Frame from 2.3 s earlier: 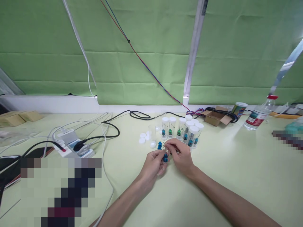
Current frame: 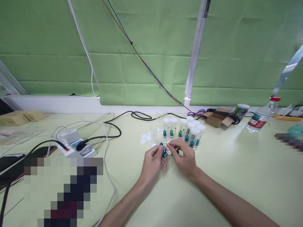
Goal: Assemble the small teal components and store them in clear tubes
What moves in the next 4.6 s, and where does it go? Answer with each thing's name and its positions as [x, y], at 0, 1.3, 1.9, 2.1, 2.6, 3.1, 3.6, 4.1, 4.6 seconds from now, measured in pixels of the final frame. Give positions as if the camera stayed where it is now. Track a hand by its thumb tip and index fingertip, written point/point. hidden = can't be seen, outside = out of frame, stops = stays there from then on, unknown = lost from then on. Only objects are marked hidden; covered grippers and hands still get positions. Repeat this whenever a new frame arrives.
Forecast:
teal component with thin stem: [164, 153] [164, 147] stops
left hand: [166, 145]/[167, 153] [169, 149]/[168, 145] [169, 148]/[167, 145] [169, 149]/[166, 146] [166, 147]/[166, 144] [166, 148]/[166, 144] [166, 147]/[165, 145] [167, 147]/[166, 147] [169, 149]/[167, 148]
right hand: [171, 146]/[169, 147] [174, 139]/[176, 142] [174, 141]/[176, 143] [174, 143]/[175, 143] [172, 144]/[173, 144] [172, 143]/[173, 145] [172, 142]/[174, 145] [173, 142]/[173, 148] [174, 141]/[175, 149]

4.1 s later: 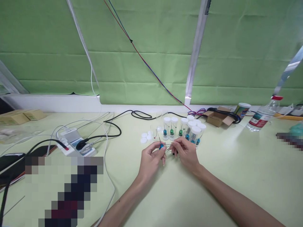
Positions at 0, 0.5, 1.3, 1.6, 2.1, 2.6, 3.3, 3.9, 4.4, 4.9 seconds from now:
teal component with thin stem: [161, 146] [162, 147] [164, 149] [164, 149] [166, 151] [166, 150] [165, 150] [162, 148] [159, 146] [159, 146]
left hand: [168, 146]/[166, 146] [169, 148]/[168, 147] [169, 149]/[168, 147] [170, 150]/[169, 148] [172, 151]/[170, 150] [172, 152]/[169, 149] [171, 150]/[169, 149] [168, 148]/[166, 147] [165, 146]/[164, 146] [166, 146]/[164, 145]
right hand: [173, 141]/[173, 147] [174, 140]/[175, 149] [173, 138]/[178, 149] [172, 138]/[178, 149] [172, 138]/[177, 149] [172, 137]/[176, 148] [174, 136]/[177, 148] [174, 136]/[172, 145] [172, 140]/[170, 139] [172, 139]/[172, 144]

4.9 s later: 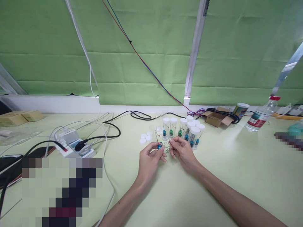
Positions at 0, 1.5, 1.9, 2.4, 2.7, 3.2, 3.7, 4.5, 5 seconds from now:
right hand: [171, 140]/[172, 144] [171, 141]/[168, 141] [173, 139]/[170, 143] [173, 138]/[173, 146] [172, 138]/[176, 148] [173, 138]/[172, 145] [172, 140]/[168, 138] [171, 140]/[173, 145] [171, 141]/[177, 149]

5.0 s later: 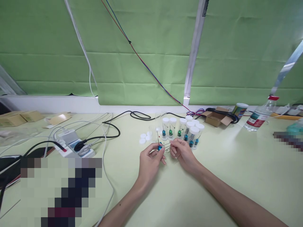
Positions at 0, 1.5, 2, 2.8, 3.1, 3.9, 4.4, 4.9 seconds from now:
right hand: [171, 141]/[177, 149] [172, 139]/[171, 144] [172, 137]/[175, 147] [171, 138]/[170, 140] [169, 140]/[168, 137] [169, 140]/[169, 144] [169, 140]/[169, 146] [168, 141]/[170, 147]

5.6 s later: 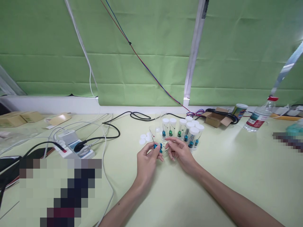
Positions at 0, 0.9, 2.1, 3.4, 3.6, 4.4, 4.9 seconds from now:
left hand: [161, 145]/[160, 145] [165, 147]/[163, 147] [163, 147]/[162, 147] [165, 148]/[163, 147] [165, 148]/[163, 146] [167, 148]/[165, 148] [163, 146]/[162, 145]
right hand: [170, 142]/[166, 140] [171, 140]/[170, 146] [170, 141]/[168, 139] [169, 141]/[170, 146] [169, 141]/[171, 148] [171, 140]/[173, 150] [168, 145]/[166, 141]

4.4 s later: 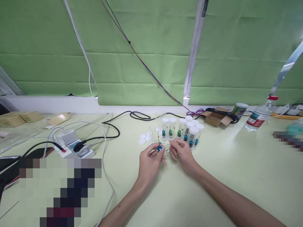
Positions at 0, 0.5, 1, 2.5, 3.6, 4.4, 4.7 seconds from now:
right hand: [170, 140]/[173, 150] [168, 144]/[166, 140] [168, 143]/[163, 140] [170, 139]/[173, 151] [169, 141]/[168, 142] [169, 141]/[172, 148] [169, 141]/[173, 149]

